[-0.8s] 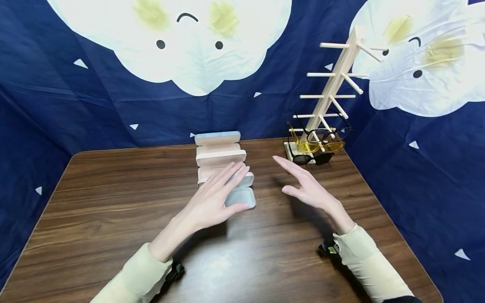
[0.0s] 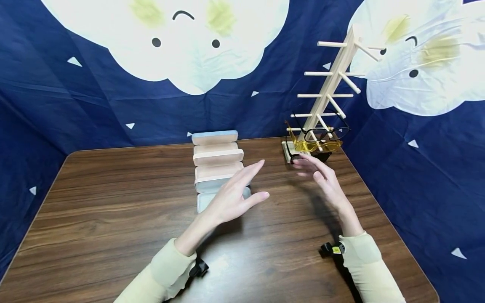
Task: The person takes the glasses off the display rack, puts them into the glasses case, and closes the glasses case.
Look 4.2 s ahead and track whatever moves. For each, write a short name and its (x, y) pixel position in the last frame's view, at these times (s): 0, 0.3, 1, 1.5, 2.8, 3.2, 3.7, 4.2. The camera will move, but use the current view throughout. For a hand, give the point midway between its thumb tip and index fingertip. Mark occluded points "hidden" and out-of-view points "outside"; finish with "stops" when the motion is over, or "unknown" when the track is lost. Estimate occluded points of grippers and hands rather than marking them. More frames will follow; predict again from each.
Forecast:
black sunglasses: (312, 157) (312, 157) (312, 157) (312, 157) (310, 158) (311, 158) (313, 161) (314, 168)
left hand: (259, 178) (267, 177) (277, 171) (280, 164) (285, 156) (286, 156) (288, 158) (289, 167)
right hand: (301, 163) (315, 160) (336, 156) (342, 149) (322, 152) (322, 152) (325, 155) (328, 162)

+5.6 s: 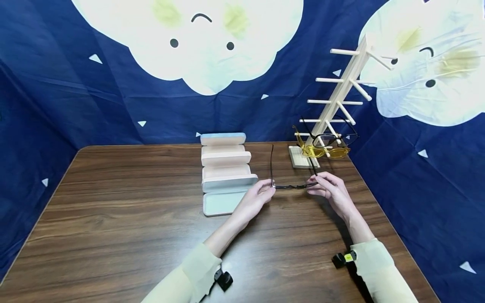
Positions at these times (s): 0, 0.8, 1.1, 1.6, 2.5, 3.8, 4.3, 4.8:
black sunglasses: (294, 186) (270, 183) (260, 182) (242, 180) (231, 189) stops
left hand: (268, 185) (241, 181) (230, 179) (210, 175) (197, 181) (195, 176) stops
right hand: (309, 179) (286, 177) (276, 174) (259, 173) (249, 181) (251, 181) stops

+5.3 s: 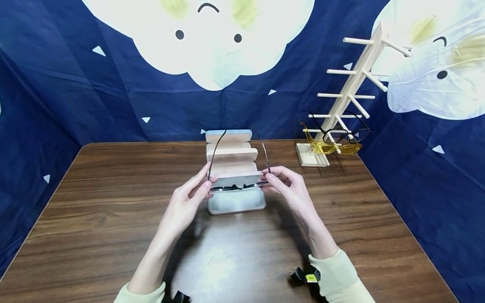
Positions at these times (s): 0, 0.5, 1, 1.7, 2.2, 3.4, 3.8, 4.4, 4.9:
left hand: (203, 172) (204, 173) (207, 176) (208, 178) (208, 179) (210, 181) (210, 182) stops

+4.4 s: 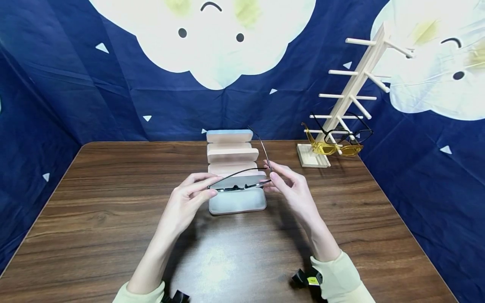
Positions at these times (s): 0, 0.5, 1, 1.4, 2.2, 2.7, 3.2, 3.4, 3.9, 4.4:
black sunglasses: (241, 185) (240, 185) (239, 186) (238, 186) (238, 189) (237, 191) (236, 192) (236, 193) stops
right hand: (263, 168) (263, 168) (261, 169) (259, 171) (255, 176) (255, 178) (252, 183) (252, 183) (253, 183) (255, 186)

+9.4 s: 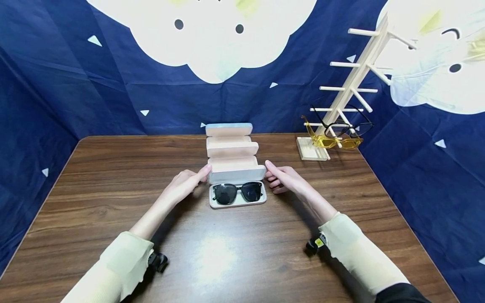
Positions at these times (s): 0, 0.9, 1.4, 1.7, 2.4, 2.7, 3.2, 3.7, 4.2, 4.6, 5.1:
left hand: (202, 174) (207, 176) (207, 178) (203, 181) (208, 183) (208, 183) (208, 187) (204, 186) (204, 191) (204, 195) (205, 195)
right hand: (260, 171) (252, 173) (251, 175) (249, 177) (250, 182) (250, 183) (250, 186) (249, 191) (249, 193) stops

